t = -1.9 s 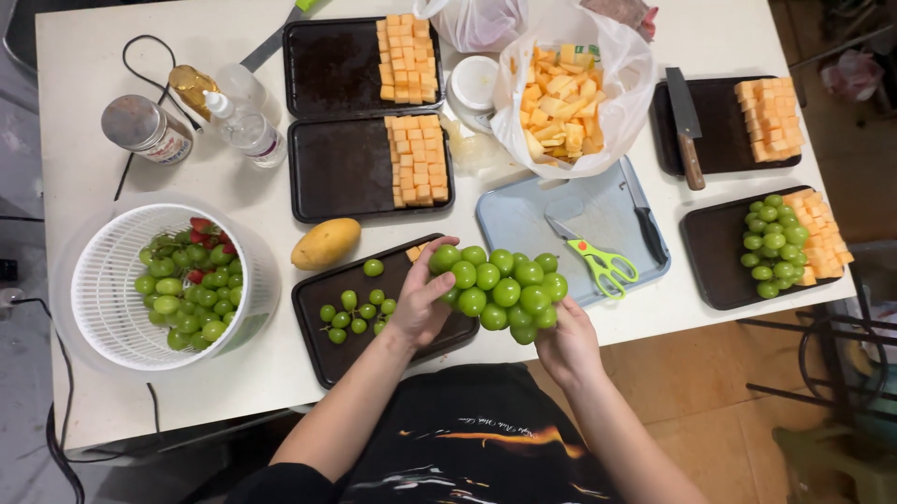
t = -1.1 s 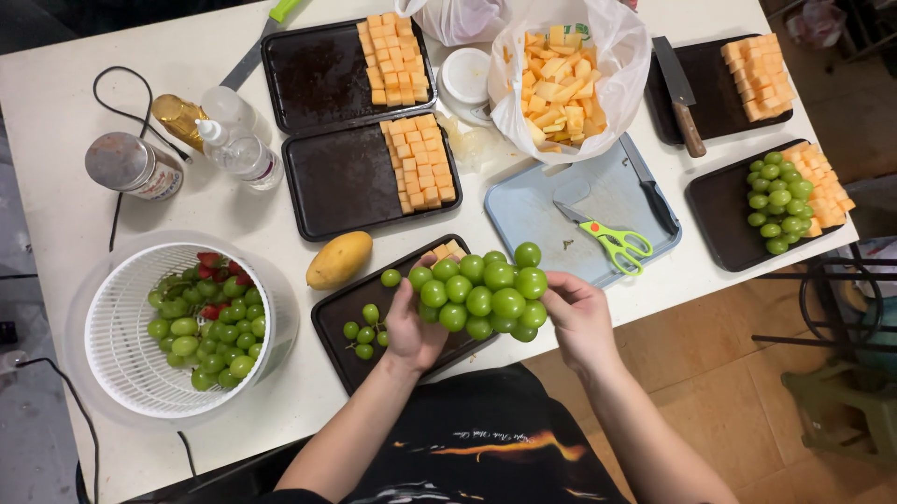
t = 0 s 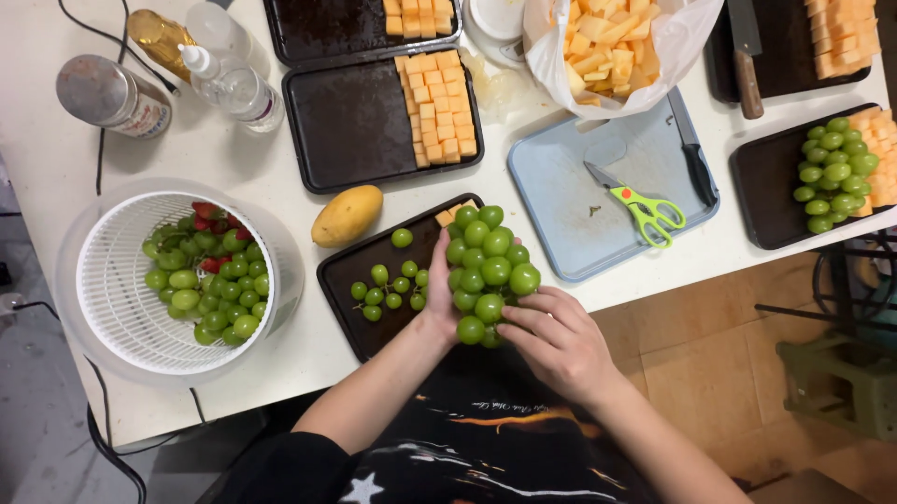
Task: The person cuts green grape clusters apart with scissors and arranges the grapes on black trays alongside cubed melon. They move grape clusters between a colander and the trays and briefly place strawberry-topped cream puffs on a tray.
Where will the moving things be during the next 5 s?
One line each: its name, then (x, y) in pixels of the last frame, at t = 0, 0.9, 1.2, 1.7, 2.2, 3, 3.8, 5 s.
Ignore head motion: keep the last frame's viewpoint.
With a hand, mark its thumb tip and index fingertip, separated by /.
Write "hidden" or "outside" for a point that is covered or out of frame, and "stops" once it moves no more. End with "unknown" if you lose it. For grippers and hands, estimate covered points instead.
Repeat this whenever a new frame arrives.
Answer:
large green grape bunch: (488, 273) (501, 243) (523, 233) (541, 236) (494, 253) (466, 261) (461, 257) (508, 232)
green-handled scissors: (635, 203) (635, 203) (635, 203) (635, 203) (635, 203) (635, 203) (636, 199) (605, 314)
left hand: (442, 229)/(507, 235) (440, 219)/(494, 200) (461, 221)/(510, 193) (475, 224)/(523, 202) (432, 233)/(482, 214) (413, 231)/(472, 221) (404, 225)/(466, 214) (456, 203)/(508, 197)
right hand: (514, 341)/(505, 325) (646, 212)/(651, 202) (633, 242)/(630, 234) (581, 282)/(572, 249) (530, 300)/(524, 269) (495, 313)/(477, 284) (639, 223)/(655, 206) (613, 364)/(640, 344)

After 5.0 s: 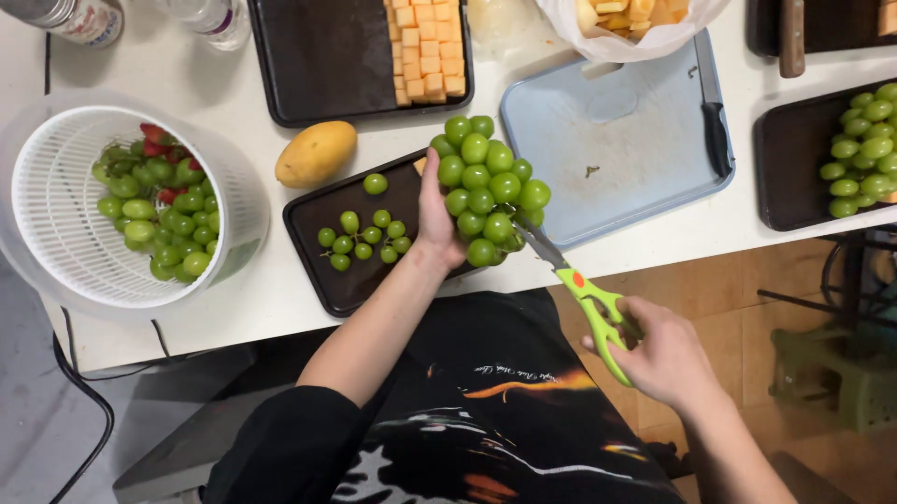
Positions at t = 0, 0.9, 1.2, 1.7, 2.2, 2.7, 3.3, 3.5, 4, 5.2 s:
large green grape bunch: (485, 188) (626, 196) (633, 186) (635, 185) (638, 187) (628, 195) (591, 186) (582, 185) (584, 188) (603, 181)
green-handled scissors: (582, 287) (712, 279) (720, 268) (721, 263) (709, 270) (699, 275) (677, 258) (697, 259) (656, 150) (713, 238)
left hand: (428, 150)/(490, 149) (606, 141)/(632, 159) (609, 133)/(632, 146) (615, 136)/(631, 148) (618, 136)/(635, 150) (610, 146)/(625, 160) (568, 141)/(592, 154) (554, 141)/(583, 152) (562, 144)/(585, 155) (562, 146)/(593, 146)
right hand: (582, 340)/(615, 322) (753, 331)/(776, 308) (757, 318)/(793, 300) (760, 310)/(799, 296) (744, 322)/(771, 308) (729, 323)/(754, 313) (694, 305)/(721, 298) (712, 304)/(730, 309) (626, 212)/(647, 199) (749, 282)/(792, 260)

